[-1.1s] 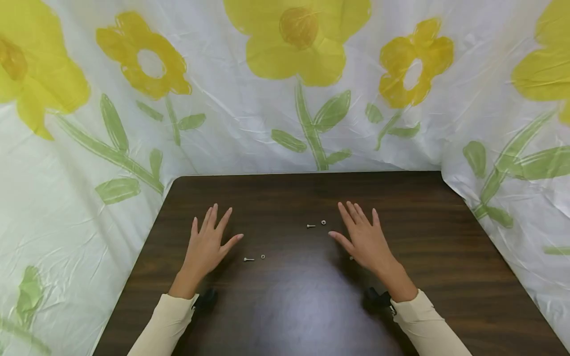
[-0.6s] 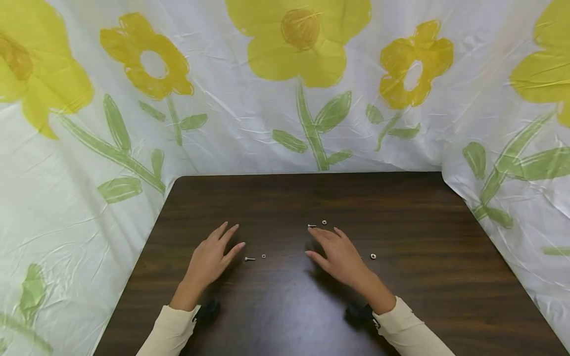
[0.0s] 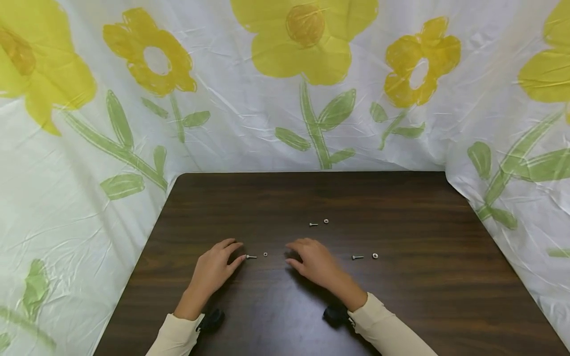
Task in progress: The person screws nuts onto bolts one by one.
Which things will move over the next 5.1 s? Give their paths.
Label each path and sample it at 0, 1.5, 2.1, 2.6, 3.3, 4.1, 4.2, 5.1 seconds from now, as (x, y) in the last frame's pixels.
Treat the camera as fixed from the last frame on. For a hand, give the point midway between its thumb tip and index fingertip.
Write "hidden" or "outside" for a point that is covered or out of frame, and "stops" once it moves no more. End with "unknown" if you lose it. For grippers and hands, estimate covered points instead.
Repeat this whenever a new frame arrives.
small silver bolt: (251, 257) (251, 257) (251, 257) (251, 257) (252, 257) (252, 255) (252, 253) (279, 241)
small silver nut: (265, 254) (265, 254) hidden hidden hidden hidden hidden (303, 235)
left hand: (241, 252) (245, 257) (246, 258) (246, 258) (245, 258) (246, 256) (246, 254) (272, 242)
right hand: (282, 254) (259, 255) (261, 257) (268, 258) (274, 258) (279, 255) (280, 253) (299, 238)

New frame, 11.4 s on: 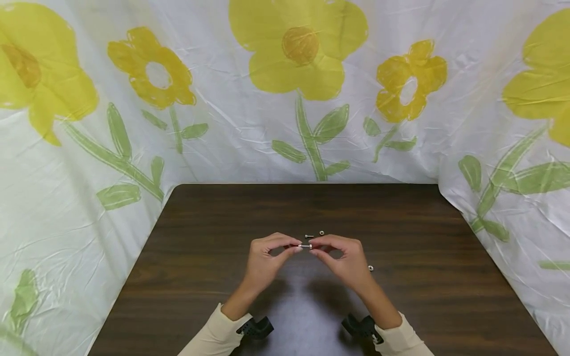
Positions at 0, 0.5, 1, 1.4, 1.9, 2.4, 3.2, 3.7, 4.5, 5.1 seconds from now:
right hand: (307, 249) (306, 253) (307, 249) (307, 250) (306, 251) (306, 249) (312, 251) (308, 252) (316, 239) (306, 240)

